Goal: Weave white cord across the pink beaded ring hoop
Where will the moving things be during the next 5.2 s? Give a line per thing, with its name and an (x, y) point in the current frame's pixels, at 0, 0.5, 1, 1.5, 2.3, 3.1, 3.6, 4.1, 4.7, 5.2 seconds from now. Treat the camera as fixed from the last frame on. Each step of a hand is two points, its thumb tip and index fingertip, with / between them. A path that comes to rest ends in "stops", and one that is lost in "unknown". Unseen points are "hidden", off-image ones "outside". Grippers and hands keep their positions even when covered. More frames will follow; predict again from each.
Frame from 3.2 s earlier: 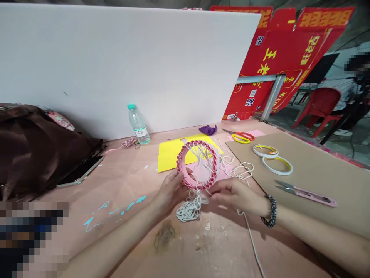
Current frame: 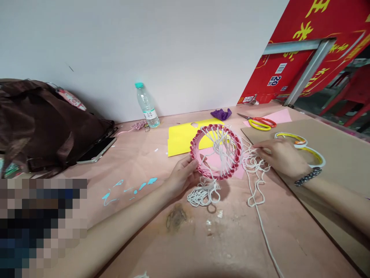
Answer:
pink beaded ring hoop: (216, 152) (223, 160) (213, 181) (212, 182) (222, 163) (210, 160) (210, 159) (208, 155) stops
left hand: (200, 161)/(206, 159) (200, 163)/(197, 151) (213, 175)/(215, 177) (213, 177)/(217, 176) (163, 143)/(167, 141) (198, 167)/(203, 163) (197, 164)/(202, 161) stops
right hand: (253, 151)/(249, 150) (233, 176)/(236, 175) (224, 202)/(221, 194) (220, 207)/(218, 201) (234, 172)/(235, 176) (235, 175)/(231, 180) (231, 201)/(219, 186) (244, 171)/(232, 155) (246, 164)/(234, 152) (256, 150)/(252, 142)

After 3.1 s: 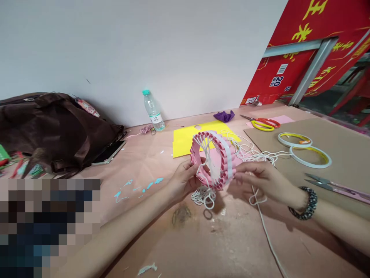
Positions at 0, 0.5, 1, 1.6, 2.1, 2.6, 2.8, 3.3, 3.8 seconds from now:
white cord: (254, 157) (255, 162) (253, 160) (253, 162) (255, 165) (257, 163) (258, 162) (256, 163) (255, 167)
right hand: (236, 173)/(233, 179) (231, 198)/(220, 184) (245, 170)/(233, 154) (247, 163)/(236, 152) (257, 150)/(253, 142) unknown

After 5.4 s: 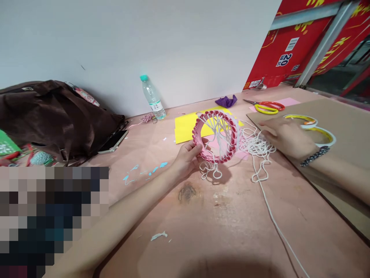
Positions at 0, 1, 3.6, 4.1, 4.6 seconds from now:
pink beaded ring hoop: (216, 136) (216, 136) (218, 136) (222, 152) (225, 154)
white cord: hidden (256, 146) hidden (260, 143) (263, 142)
left hand: (203, 145)/(207, 142) (203, 144)/(207, 141) (207, 145)/(206, 144) (213, 152)/(215, 149) (214, 153)/(218, 150)

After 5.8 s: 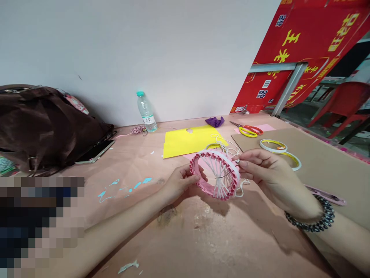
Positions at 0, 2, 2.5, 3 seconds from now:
pink beaded ring hoop: (215, 175) (214, 167) (216, 172) (212, 166)

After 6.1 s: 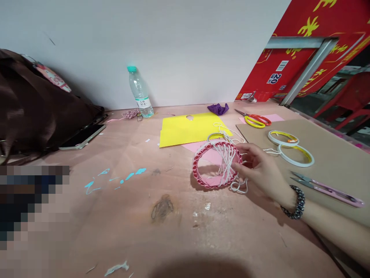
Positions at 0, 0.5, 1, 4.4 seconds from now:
pink beaded ring hoop: (216, 164) (216, 163) (220, 161) (188, 139)
white cord: hidden hidden (244, 171) (235, 168)
right hand: (231, 162)/(232, 151) (230, 161)/(231, 149) (240, 158)/(239, 146) outside/(215, 271)

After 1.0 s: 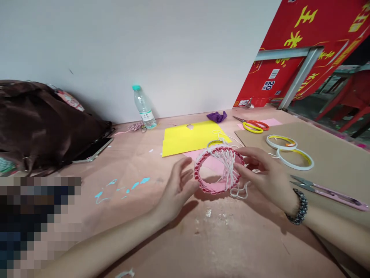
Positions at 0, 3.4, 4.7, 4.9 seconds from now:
pink beaded ring hoop: (218, 169) (188, 149) (203, 165) (210, 155)
white cord: (240, 178) (232, 175) (243, 165) (248, 163)
left hand: (197, 178)/(194, 162) (180, 159)/(181, 158) (204, 222)/(199, 225) (199, 182)/(197, 174)
right hand: (236, 165)/(235, 154) outside/(215, 277) (215, 174)/(221, 177) (221, 167)/(226, 168)

